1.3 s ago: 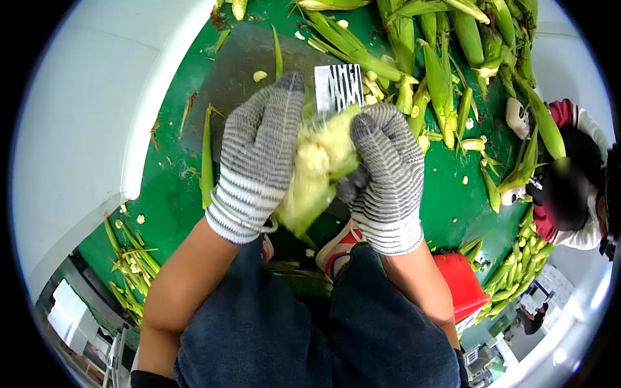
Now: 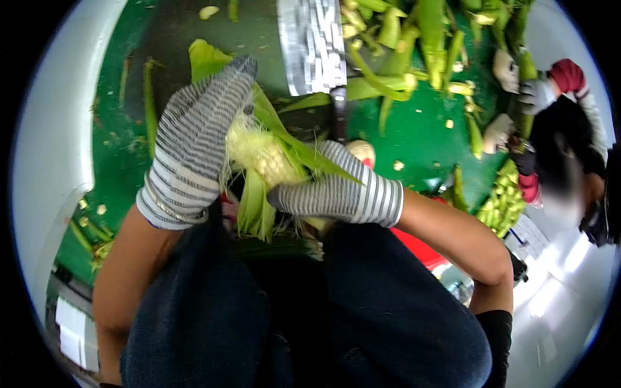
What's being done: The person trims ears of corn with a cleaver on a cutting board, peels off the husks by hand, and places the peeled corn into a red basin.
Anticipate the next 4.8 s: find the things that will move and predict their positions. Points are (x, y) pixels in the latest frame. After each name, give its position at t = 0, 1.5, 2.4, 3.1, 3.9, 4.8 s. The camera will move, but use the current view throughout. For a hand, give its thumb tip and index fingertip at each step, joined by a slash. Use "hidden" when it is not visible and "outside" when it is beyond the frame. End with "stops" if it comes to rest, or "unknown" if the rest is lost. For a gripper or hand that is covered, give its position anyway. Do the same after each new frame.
cleaver with striped blade: (314, 48) (314, 48) (316, 50) (303, 16) hidden (330, 39)
plump green ear of corn: hidden hidden (212, 50) (231, 45) (228, 47) (212, 129)
left hand: (231, 102)/(250, 78) (199, 128)/(218, 105) (129, 83)/(107, 86) (181, 98)/(171, 47) (177, 98)/(159, 59) (159, 147)/(128, 88)
right hand: (276, 206)/(279, 194) (279, 181)/(276, 102) (333, 119)/(351, 105) (316, 95)/(336, 93) unknown

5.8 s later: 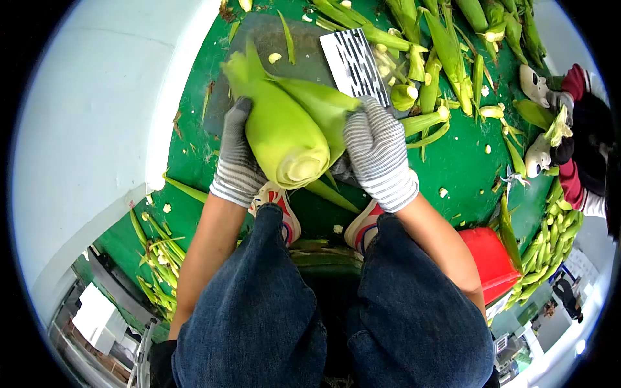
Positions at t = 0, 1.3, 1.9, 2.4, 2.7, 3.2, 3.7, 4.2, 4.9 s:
cleaver with striped blade: (357, 74) (357, 74) (357, 74) (357, 74) (358, 78) (317, 69) (328, 76) (346, 76) (346, 76)
plump green ear of corn: (281, 131) (261, 132) (226, 126) (276, 146) (309, 55) (293, 83) (289, 81) (315, 78) (474, 302)
bunch of peeled husk leaves: (325, 109) (308, 95) (317, 82) (303, 128) stops
left hand: (248, 98)/(269, 91) (208, 98)/(249, 85) (217, 115)/(240, 103) (266, 160)/(274, 127) (308, 75)/(291, 46) (281, 110)/(275, 74) (278, 105)/(269, 76) (302, 68)/(302, 59) (491, 45)/(491, 49)
right hand: (349, 120)/(348, 111) (333, 126)/(325, 87) (342, 135)/(348, 83) (373, 70)/(378, 71) (377, 133)/(390, 120) (342, 123)/(354, 117) (346, 130)/(348, 124) (325, 145)/(345, 90) (476, 303)/(473, 299)

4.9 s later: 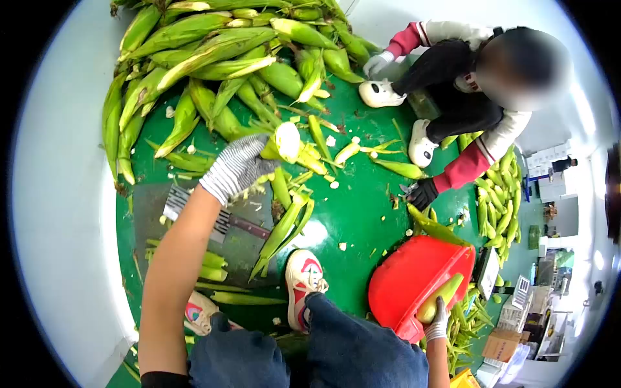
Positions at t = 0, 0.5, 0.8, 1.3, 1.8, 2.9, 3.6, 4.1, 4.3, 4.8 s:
cleaver with striped blade: (215, 219) (215, 219) (186, 224) (216, 185) (302, 189) (210, 211) (251, 186) (224, 206) (210, 209) (194, 216)
bunch of peeled husk leaves: (209, 264) (194, 261) (176, 277) (157, 332) stops
green ear of corn: (181, 123) (181, 123) (181, 123) (181, 123) (174, 163) (190, 244) (169, 262) (166, 226) (168, 225) (181, 238)
left hand: (261, 141)/(272, 136) (184, 279)/(177, 251) (171, 287)/(160, 276) (132, 233)/(122, 216) (173, 207)/(160, 200) (174, 277)/(157, 271) (150, 294)/(161, 295) (184, 244)/(152, 224) (179, 261)/(153, 233) (174, 278)/(165, 241)
right hand: (441, 299)/(438, 297) (271, 251)/(271, 233) (214, 245)/(220, 225) (231, 212)/(238, 198) (310, 229)/(311, 214) (234, 246)/(243, 238) (263, 234)/(266, 229) (247, 254)/(256, 244) (237, 256)/(244, 244) (219, 245)/(222, 241)

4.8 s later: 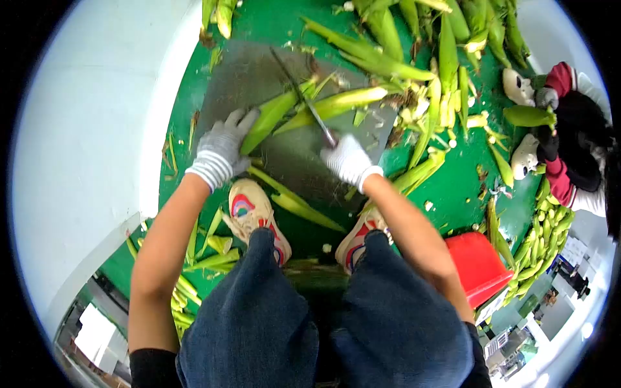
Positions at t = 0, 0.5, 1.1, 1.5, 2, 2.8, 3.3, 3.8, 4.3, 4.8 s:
cleaver with striped blade: (303, 97) (340, 102) (340, 102) (340, 102) (340, 102) (340, 102) (340, 102) (340, 102) (348, 102) (415, 126)
green ear of corn: (272, 116) (295, 134) (496, 336) (463, 348) (488, 316) (490, 311) (490, 311) (490, 311) hidden hidden
green ear of corn with long stalk: outside outside outside outside outside outside outside outside outside (292, 111)
left hand: (243, 163)/(252, 113) (284, 191)/(266, 126) (502, 187)/(500, 158) (526, 212)/(523, 185) (507, 271)/(522, 261) (510, 268)/(524, 252) (543, 250)/(577, 195) (252, 71)/(245, 31) outside (295, 208)/(292, 174)
right hand: (325, 145)/(328, 141) (328, 179)/(344, 116) (471, 366)/(489, 348) (458, 360)/(455, 354) (487, 317)/(484, 321) (455, 329)/(457, 327) (487, 340)/(492, 338) (462, 246)/(469, 232) (374, 154)/(375, 148) (403, 202)/(408, 194)

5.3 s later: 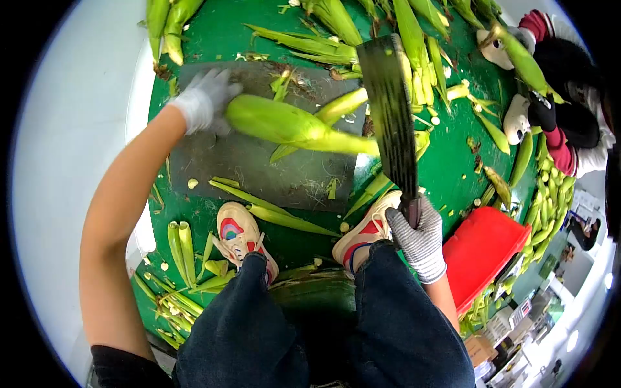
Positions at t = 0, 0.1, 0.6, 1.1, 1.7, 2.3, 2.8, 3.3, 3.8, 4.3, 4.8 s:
cleaver with striped blade: (392, 116) (366, 131) (290, 107) (295, 129) (302, 94) (288, 112) (301, 112) (308, 118) stops
green ear of corn with long stalk: (281, 122) (264, 128) (209, 175) (220, 180) (199, 172) (231, 145) (204, 179) (441, 145) (506, 276) (512, 286) (518, 297)
green ear of corn with brown streak: hidden hidden hidden hidden hidden hidden hidden hidden hidden (220, 140) (237, 168)
left hand: (221, 128)/(236, 90) (210, 157)/(211, 115) (203, 215)/(179, 187) (205, 216)/(186, 186) (184, 135)/(194, 104) (223, 184)/(210, 139) (211, 210)/(207, 163) (239, 102)/(230, 70) (206, 39)/(198, 32) (257, 182)/(268, 191) (202, 109)/(208, 85)
right hand: (386, 212)/(398, 210) (377, 213)/(389, 211) (308, 171)/(321, 164) (308, 171)/(317, 163) (319, 171)/(331, 161) (311, 167)/(319, 158) (312, 175)/(319, 169) (406, 221)/(422, 178) (513, 283)/(508, 283) (485, 271)/(488, 266) (500, 313)/(498, 316)

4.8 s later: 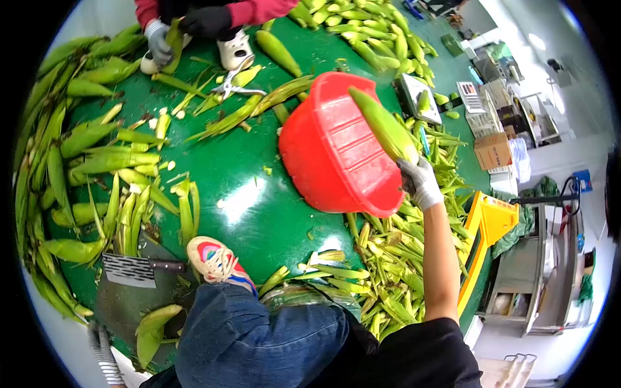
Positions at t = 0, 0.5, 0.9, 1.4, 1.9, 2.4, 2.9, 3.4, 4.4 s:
cleaver with striped blade: (134, 271) (134, 271) (137, 267) (96, 265) (110, 265) (120, 261) (120, 261) (120, 261) (112, 276)
green ear of corn with long stalk: (385, 128) (99, 279) (108, 315) (114, 316) (112, 316) (125, 341) (365, 130) hidden hidden
green ear of corn with brown streak: (153, 330) (153, 330) (153, 330) (153, 330) (153, 330) (153, 330) (147, 319) (134, 331) (136, 341)
left hand: (100, 329)/(93, 318) (112, 335)/(85, 314) (125, 343)/(117, 337) (130, 342)/(115, 335) (127, 343)/(112, 335) (143, 368)/(128, 348) (152, 346)/(129, 326) (144, 349)/(151, 340) (163, 372)/(145, 370)
right hand: (398, 160)/(404, 161) (126, 255)/(125, 247) (164, 279)/(163, 267) (123, 289)/(121, 278) (116, 291)/(115, 280) (131, 320)/(106, 308) (360, 157)/(365, 151) (239, 182)/(230, 170) (137, 303)/(130, 289)

